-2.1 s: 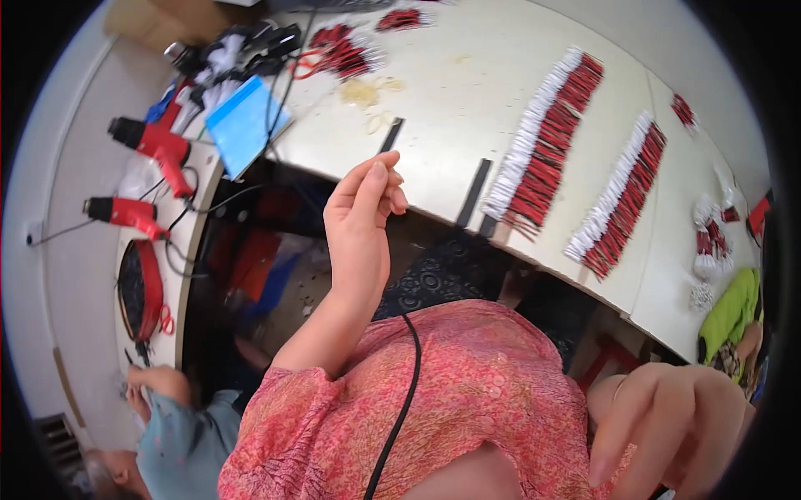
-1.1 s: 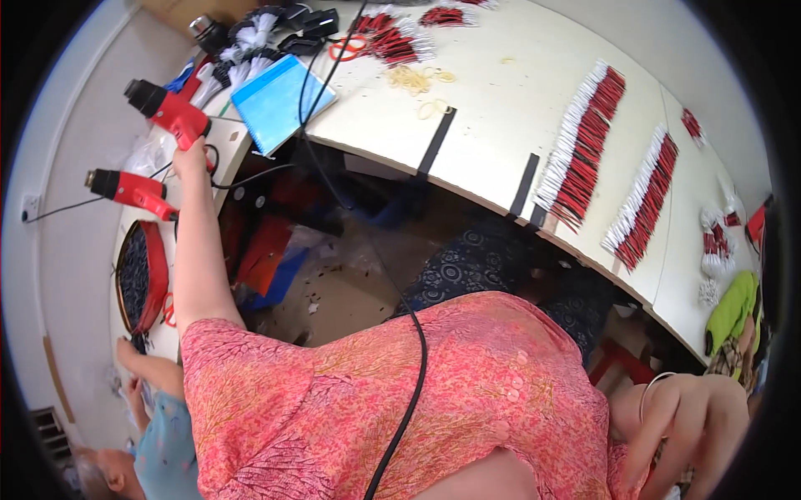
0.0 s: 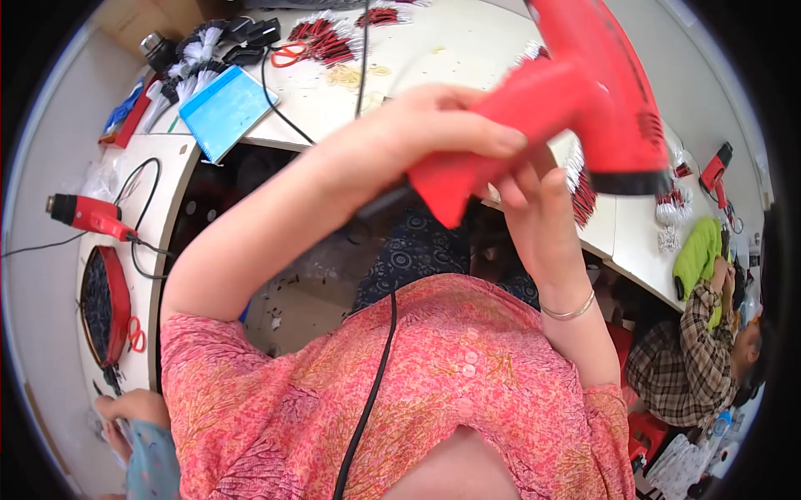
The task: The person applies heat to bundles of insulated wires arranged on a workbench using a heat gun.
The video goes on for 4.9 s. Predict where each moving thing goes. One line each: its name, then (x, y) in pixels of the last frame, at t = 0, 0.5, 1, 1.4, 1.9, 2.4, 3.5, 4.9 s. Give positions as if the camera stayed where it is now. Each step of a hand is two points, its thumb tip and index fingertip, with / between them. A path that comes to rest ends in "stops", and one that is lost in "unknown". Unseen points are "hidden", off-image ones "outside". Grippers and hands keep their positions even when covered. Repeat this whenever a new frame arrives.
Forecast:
red heat gun: (586, 90) (669, 175) (745, 333) (711, 308) (607, 265) (598, 251) (591, 225) (603, 212)
left hand: (530, 142)/(531, 148) (471, 104)/(450, 82) (399, 96)/(367, 60) (403, 102)/(380, 59) (400, 108)/(379, 65) (393, 114)/(377, 71) stops
right hand: (552, 161)/(495, 115) (653, 178)/(606, 116) unknown

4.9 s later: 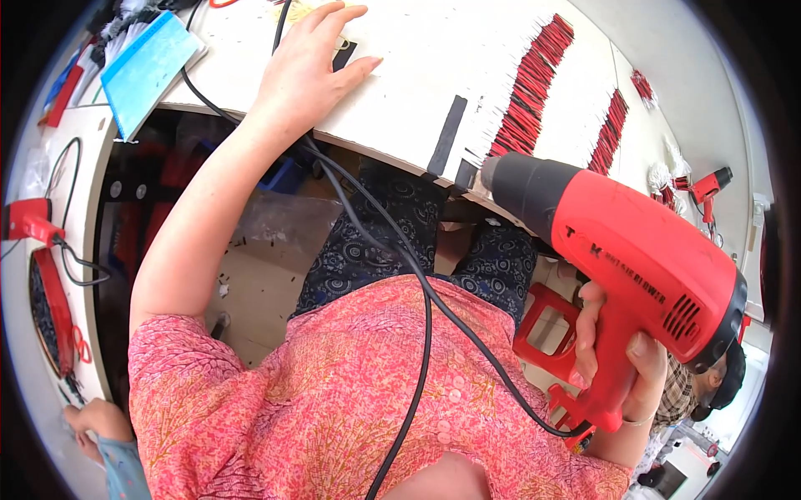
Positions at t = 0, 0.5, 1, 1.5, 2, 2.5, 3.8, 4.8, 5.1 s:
red heat gun: (628, 252) (629, 253) (634, 242) (641, 234) (641, 227) (642, 223) (643, 202) (647, 187) (632, 182)
right hand: (643, 333)/(589, 280) (643, 330)/(587, 283) (649, 320)/(590, 277) (659, 302)/(600, 268) (657, 295)/(602, 260) (661, 290)/(603, 255) (665, 268)/(603, 235) (669, 244)/(606, 222) (659, 237)/(597, 218)

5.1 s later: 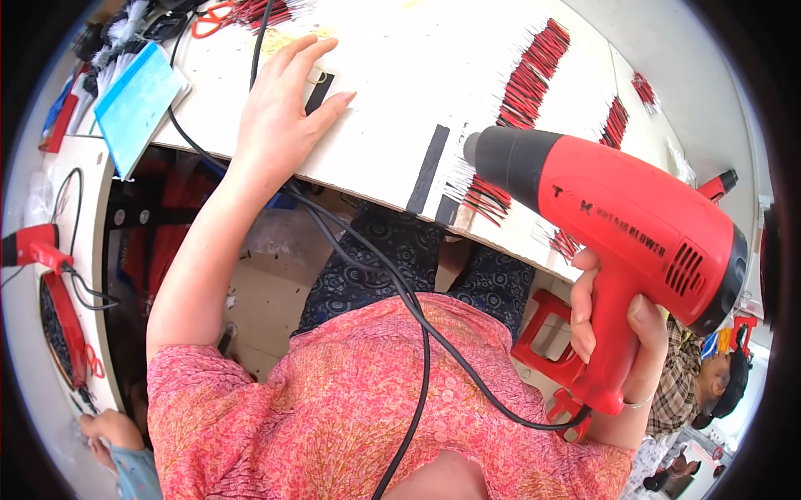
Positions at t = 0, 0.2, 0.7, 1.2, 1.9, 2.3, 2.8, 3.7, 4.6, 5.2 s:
red heat gun: (622, 217) (638, 214) (640, 206) (640, 196) (630, 184) (639, 177) (640, 169) (640, 147) (632, 123) (638, 115)
left hand: (346, 93)/(331, 41) (345, 94)/(330, 41) (345, 94)/(330, 42) (343, 95)/(330, 43) (341, 98)/(329, 46) (340, 101)/(329, 47) (339, 103)/(328, 48) (337, 105)/(327, 53) (334, 109)/(326, 56) (333, 110)/(326, 56)
right hand: (644, 282)/(584, 252) (654, 282)/(593, 251) (658, 273)/(595, 244) (659, 259)/(599, 232) (655, 242)/(594, 223) (662, 232)/(603, 217) (663, 218)/(604, 207) (664, 197)/(607, 187) (657, 169)/(600, 163) (662, 162)/(606, 156)

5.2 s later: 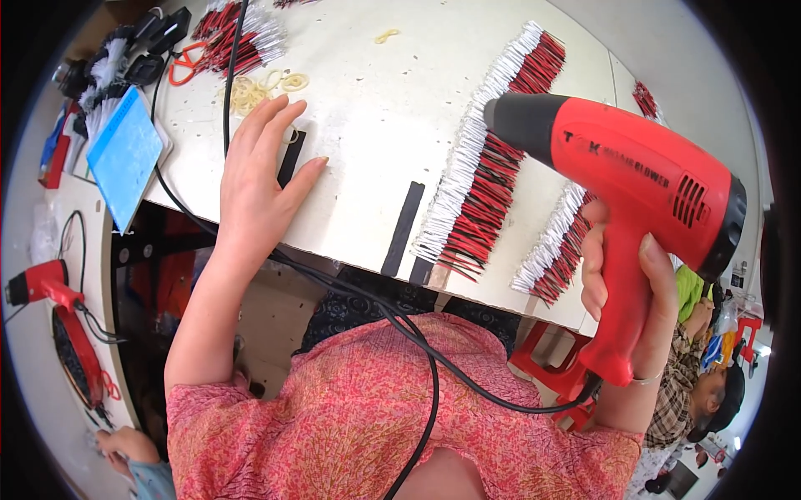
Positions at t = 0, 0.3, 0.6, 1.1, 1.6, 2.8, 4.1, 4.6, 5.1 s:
red heat gun: (631, 166) (623, 163) (636, 159) (639, 144) (638, 133) (628, 116) (631, 93) (628, 83) (629, 77)
right hand: (650, 226)/(591, 210) (641, 218)/(585, 207) (653, 210)/(601, 196) (655, 196)/(605, 184) (656, 186)/(608, 175) (650, 160)/(601, 159) (652, 134)/(607, 135) (650, 122)/(605, 124) (651, 118)/(606, 121)

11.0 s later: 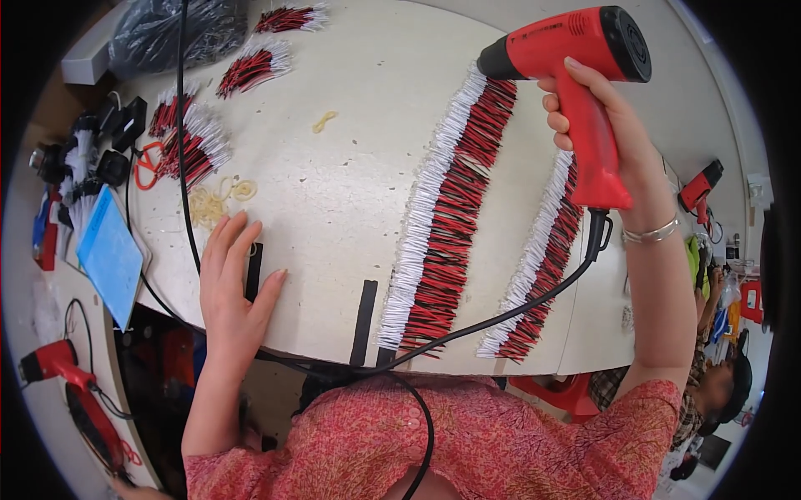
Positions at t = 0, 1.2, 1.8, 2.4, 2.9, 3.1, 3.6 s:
red heat gun: (566, 56) (616, 61) (598, 55) (583, 51) (583, 50) (581, 52) (599, 50)
right hand: (567, 61)/(538, 80) (620, 66)/(583, 73) unknown

